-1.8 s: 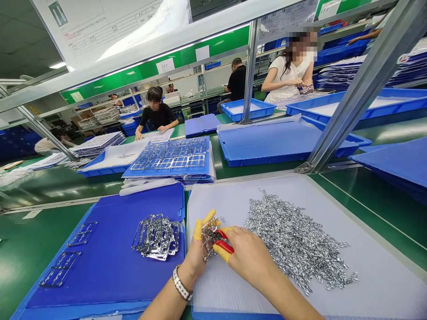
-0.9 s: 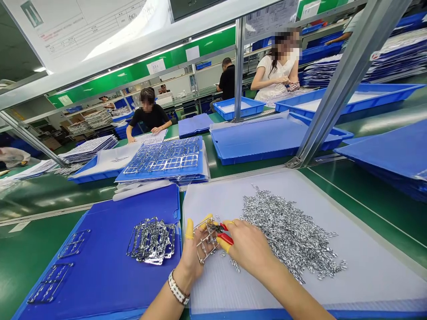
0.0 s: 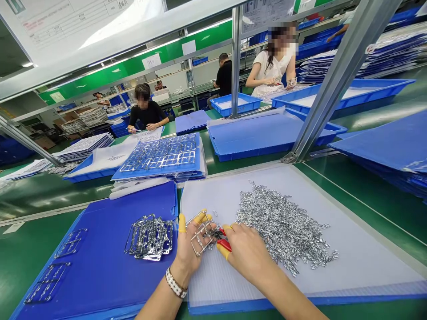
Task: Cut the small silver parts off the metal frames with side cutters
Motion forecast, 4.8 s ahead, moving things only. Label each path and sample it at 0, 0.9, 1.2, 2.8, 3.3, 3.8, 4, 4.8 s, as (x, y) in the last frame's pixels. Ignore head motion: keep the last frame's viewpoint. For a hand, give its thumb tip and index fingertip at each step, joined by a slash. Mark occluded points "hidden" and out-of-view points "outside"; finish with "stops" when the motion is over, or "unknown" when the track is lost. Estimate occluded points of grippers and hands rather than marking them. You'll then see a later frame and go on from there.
red-handled side cutters: (222, 240) (219, 239) (219, 241) hidden hidden (238, 244) (239, 241) (222, 233)
silver metal grid frame: (71, 243) (71, 243) (71, 243) (71, 243) (66, 239) (59, 234) (56, 231) (194, 225)
left hand: (184, 213)/(205, 212) (187, 216)/(205, 212) (182, 213)/(201, 209) (143, 227)/(143, 206) (89, 229)/(74, 225) (80, 221)/(78, 219) (39, 225)/(51, 213) (171, 206)/(195, 197)

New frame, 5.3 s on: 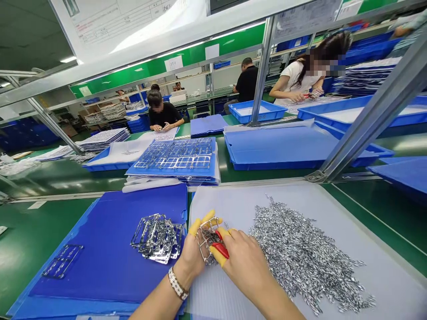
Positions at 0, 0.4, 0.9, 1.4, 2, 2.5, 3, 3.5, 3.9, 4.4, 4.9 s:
red-handled side cutters: (219, 245) (221, 247) (230, 241) (230, 241) (230, 240) (230, 249) (226, 246) (218, 254) (222, 253) (232, 231) (204, 275)
silver metal grid frame: (209, 239) (210, 240) (214, 242) (215, 240) (215, 243) (210, 241) (210, 240) (207, 240) (206, 237) (218, 246) (210, 240)
left hand: (201, 217)/(214, 211) (202, 220)/(216, 215) (203, 220)/(221, 219) (204, 221)/(219, 218) (206, 221)/(222, 223) (194, 216)/(215, 218) (195, 217)/(213, 218) (188, 215)/(208, 215) (189, 216)/(207, 214) (227, 256)/(218, 219) (197, 214)/(214, 214)
right hand: (217, 245)/(217, 231) (223, 247)/(223, 235) (229, 240)/(232, 233) (229, 240)/(231, 232) (234, 242)/(234, 237) (231, 249)/(235, 244) (231, 247)/(234, 246) (220, 253)/(223, 247) (226, 254)/(225, 247) (219, 234)/(221, 229) (214, 268)/(202, 255)

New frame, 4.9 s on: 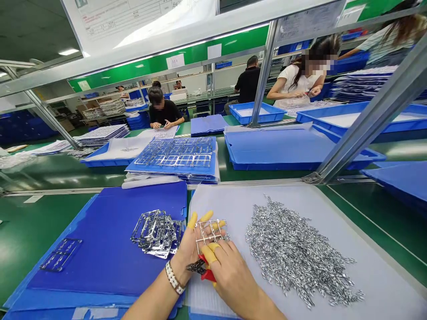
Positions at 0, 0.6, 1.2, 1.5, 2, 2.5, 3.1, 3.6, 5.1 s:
red-handled side cutters: (204, 269) (220, 243) (228, 242) (228, 239) (229, 242) (227, 248) (223, 248) (216, 253) hidden
left hand: (197, 211)/(214, 211) (195, 215)/(216, 215) (195, 215)/(216, 217) (195, 216)/(216, 217) (191, 214)/(213, 216) (189, 214)/(211, 214) (185, 214)/(205, 211) (188, 216)/(205, 211) (165, 233)/(163, 204)
right hand: (214, 263)/(202, 250) (216, 245)/(218, 237) (226, 242)/(230, 236) (226, 239)/(231, 236) (229, 242)/(233, 238) (227, 248)/(231, 246) (225, 249)/(228, 247) (217, 255)/(220, 249) unknown

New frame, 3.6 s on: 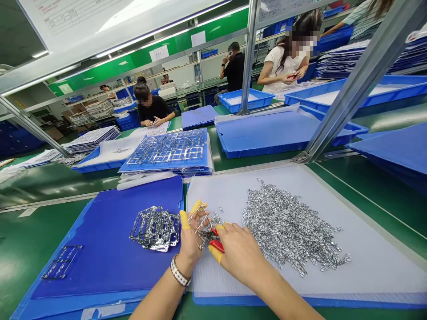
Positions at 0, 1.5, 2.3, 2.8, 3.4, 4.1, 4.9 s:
red-handled side cutters: (214, 240) hidden (230, 237) (229, 235) (221, 229) (221, 230) (227, 223)
silver metal grid frame: (62, 262) (62, 262) (94, 229) (212, 224) stops
left hand: (183, 209)/(201, 201) (161, 228)/(157, 200) (56, 226)/(93, 199) (203, 206)/(215, 197) (203, 206)/(213, 200) (207, 209)/(214, 200) (204, 207)/(218, 205)

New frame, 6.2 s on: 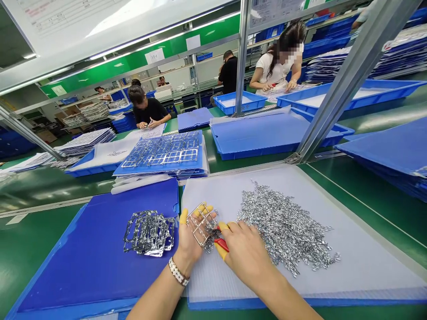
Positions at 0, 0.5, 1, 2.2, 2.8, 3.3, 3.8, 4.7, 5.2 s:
red-handled side cutters: (220, 240) (216, 242) (227, 218) (212, 233) (220, 229) (229, 230) (225, 229) (238, 225) (222, 230)
silver metal grid frame: (202, 226) (203, 226) (209, 218) (204, 230) (206, 232) (209, 236) (208, 233) (209, 235) (204, 227)
left hand: (187, 207)/(204, 203) (189, 207)/(204, 204) (209, 223)/(210, 208) (189, 208)/(205, 201) (195, 210)/(205, 203) (210, 220)/(211, 218) (213, 222)/(216, 223) (216, 226)/(220, 220) (188, 208)/(208, 205)
right hand: (221, 238)/(221, 231) (216, 240)/(216, 233) (217, 219)/(218, 219) (209, 235)/(211, 224) (219, 231)/(220, 222) (226, 229)/(227, 218) (225, 227)/(227, 214) (236, 223)/(235, 208) (220, 229)/(220, 217)

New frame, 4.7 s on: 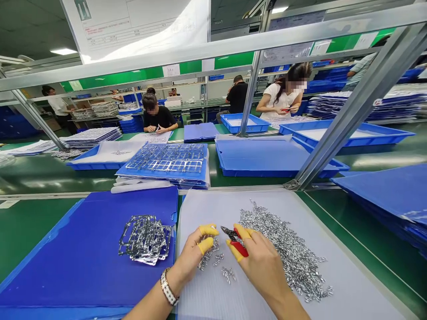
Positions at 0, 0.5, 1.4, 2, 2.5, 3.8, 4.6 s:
red-handled side cutters: (236, 242) (219, 245) (216, 240) (217, 240) (220, 248) (206, 254) (226, 265)
silver metal grid frame: (207, 248) (202, 239) (202, 239) (203, 242) (199, 238) (197, 237) (145, 220)
left hand: (215, 239)/(219, 234) (189, 217)/(208, 217) (192, 219)/(209, 219) (194, 220)/(210, 222) (186, 216)/(204, 217) (183, 216)/(198, 215) (157, 227)/(154, 199)
right hand: (234, 240)/(234, 225) (217, 244)/(219, 231) (216, 238)/(217, 227) (219, 240)/(220, 233) (220, 248)/(223, 240) (208, 253)/(209, 245) (221, 270)/(218, 246)

